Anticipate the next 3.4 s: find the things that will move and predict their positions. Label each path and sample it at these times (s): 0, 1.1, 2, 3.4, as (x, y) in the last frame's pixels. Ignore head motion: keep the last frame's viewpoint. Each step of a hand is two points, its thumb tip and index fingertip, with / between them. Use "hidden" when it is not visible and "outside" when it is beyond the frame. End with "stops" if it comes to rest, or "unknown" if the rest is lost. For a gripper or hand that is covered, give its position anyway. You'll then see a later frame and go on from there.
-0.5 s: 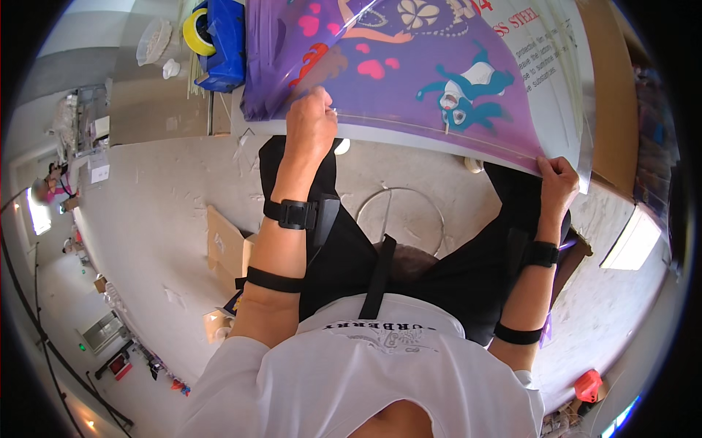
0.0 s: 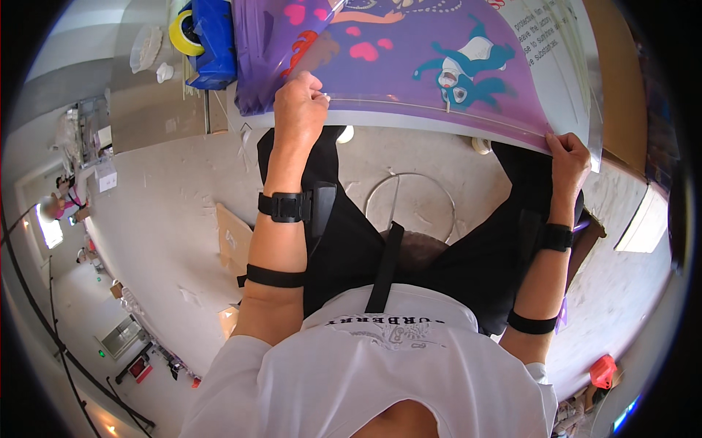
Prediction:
left hand: (322, 97)/(316, 87) (325, 98)/(319, 84) (325, 102)/(305, 92) (199, 77)/(203, 78)
right hand: (552, 134)/(557, 143) (551, 134)/(556, 143) (552, 136)/(563, 152) (500, 154)/(503, 136)

